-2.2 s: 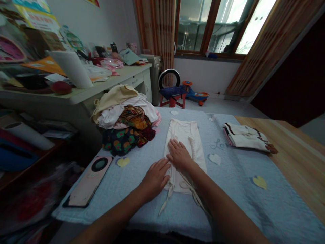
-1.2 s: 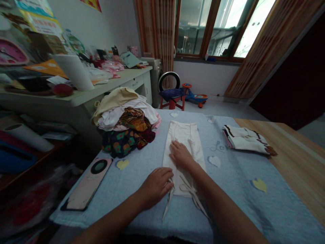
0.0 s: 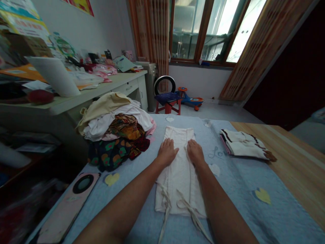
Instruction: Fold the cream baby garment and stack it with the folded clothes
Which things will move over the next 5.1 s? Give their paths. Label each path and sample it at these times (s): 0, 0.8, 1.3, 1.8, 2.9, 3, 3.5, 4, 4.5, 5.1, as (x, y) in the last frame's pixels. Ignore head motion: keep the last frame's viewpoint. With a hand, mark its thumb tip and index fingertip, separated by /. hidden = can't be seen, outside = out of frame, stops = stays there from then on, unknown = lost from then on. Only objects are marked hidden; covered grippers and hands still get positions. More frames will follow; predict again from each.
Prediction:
left hand: (178, 149)/(172, 140) (179, 152)/(177, 143) (179, 152)/(177, 143) (179, 152)/(177, 143) (179, 152)/(177, 142) (179, 152)/(177, 142) (178, 152)/(178, 143) (179, 152)/(178, 143) (175, 145)/(175, 139) (168, 145)/(169, 141)
right hand: (189, 145)/(187, 142) (184, 147)/(187, 140) (190, 140)/(188, 140) (193, 136)/(190, 134) (191, 137)/(187, 131) (191, 138)/(188, 131) (196, 135)/(192, 131) (193, 136)/(190, 133) (183, 135)/(179, 130) (172, 142)/(169, 139)

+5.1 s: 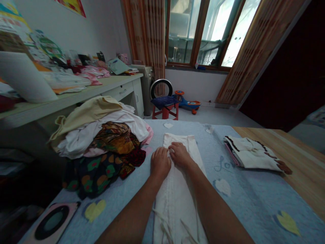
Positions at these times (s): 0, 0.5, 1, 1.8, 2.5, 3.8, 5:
left hand: (167, 157)/(168, 152) (163, 152)/(167, 149) (164, 140)/(168, 136) (165, 140)/(168, 135) (166, 140)/(170, 137) (166, 139)/(169, 137) (168, 141)/(171, 137)
right hand: (171, 153)/(168, 149) (170, 157)/(170, 149) (170, 156)/(169, 148) (172, 155)/(169, 148) (170, 154)/(166, 150) (168, 157)/(160, 156) (174, 155)/(168, 158)

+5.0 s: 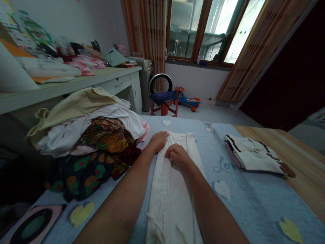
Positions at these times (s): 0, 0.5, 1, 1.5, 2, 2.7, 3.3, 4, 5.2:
left hand: (166, 139)/(169, 135) (165, 138)/(169, 135) (166, 139)/(169, 135) (167, 140)/(170, 135) (167, 139)/(169, 136) (165, 140)/(170, 141) (163, 141)/(169, 140) (163, 143)/(169, 145) (167, 145)/(168, 144)
right hand: (172, 154)/(165, 157) (167, 154)/(164, 147) (170, 153)/(167, 154) (170, 152)/(168, 152) (172, 152)/(169, 151) (167, 153)/(167, 152) (168, 151)/(166, 150) stops

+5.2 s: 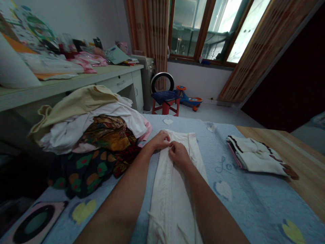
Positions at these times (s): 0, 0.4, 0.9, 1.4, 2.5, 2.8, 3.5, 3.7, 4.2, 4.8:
left hand: (169, 144)/(170, 143) (167, 143)/(172, 143) (167, 143)/(171, 144) (168, 143)/(170, 143) (169, 141)/(170, 137) (168, 139)/(169, 138) (169, 156)/(168, 147) stops
right hand: (172, 150)/(169, 148) (172, 151)/(171, 144) (172, 151)/(170, 148) (172, 151)/(171, 146) (174, 155)/(172, 155) (176, 154)/(173, 155) (172, 156)/(171, 154) (172, 157)/(172, 156) (174, 157)/(171, 156) (173, 159)/(172, 160)

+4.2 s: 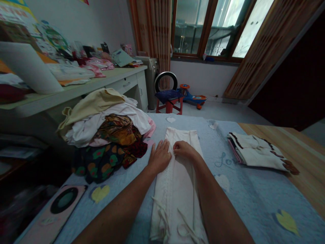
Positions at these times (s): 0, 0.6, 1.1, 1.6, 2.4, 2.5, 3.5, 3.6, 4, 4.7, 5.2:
left hand: (169, 153)/(170, 143) (170, 153)/(170, 143) (171, 153)/(171, 143) (171, 154)/(173, 153) (171, 154)/(172, 153) (171, 155)/(174, 153) (172, 157)/(175, 149) (172, 158)/(175, 149) (173, 159)/(175, 150) (172, 162)/(170, 152) (172, 162)/(170, 153)
right hand: (176, 152)/(173, 151) (174, 154)/(174, 155) (176, 154)/(176, 154) (176, 154)/(175, 154) (175, 153)/(174, 151) (176, 154)/(175, 152) (178, 155)/(175, 154) (178, 155)/(176, 154) (174, 142)/(170, 138) (165, 137)/(165, 131) (167, 134)/(165, 130)

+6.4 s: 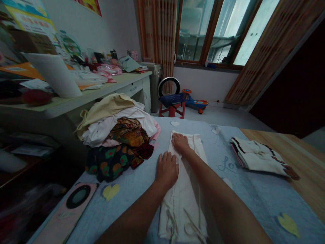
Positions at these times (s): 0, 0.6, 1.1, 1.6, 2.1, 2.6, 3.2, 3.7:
left hand: (177, 164)/(176, 157) (177, 165)/(179, 164) (176, 176)/(181, 170) (176, 180)/(181, 175) (176, 181)/(181, 175) (176, 180)/(181, 176) (175, 171)/(178, 172) (176, 171)/(175, 172)
right hand: (173, 140)/(172, 137) (186, 163)/(183, 154) (182, 170)/(182, 167) (185, 174)/(182, 167) (185, 174)/(183, 167) (183, 173)/(183, 168) (182, 174)/(179, 172) (183, 175)/(179, 173)

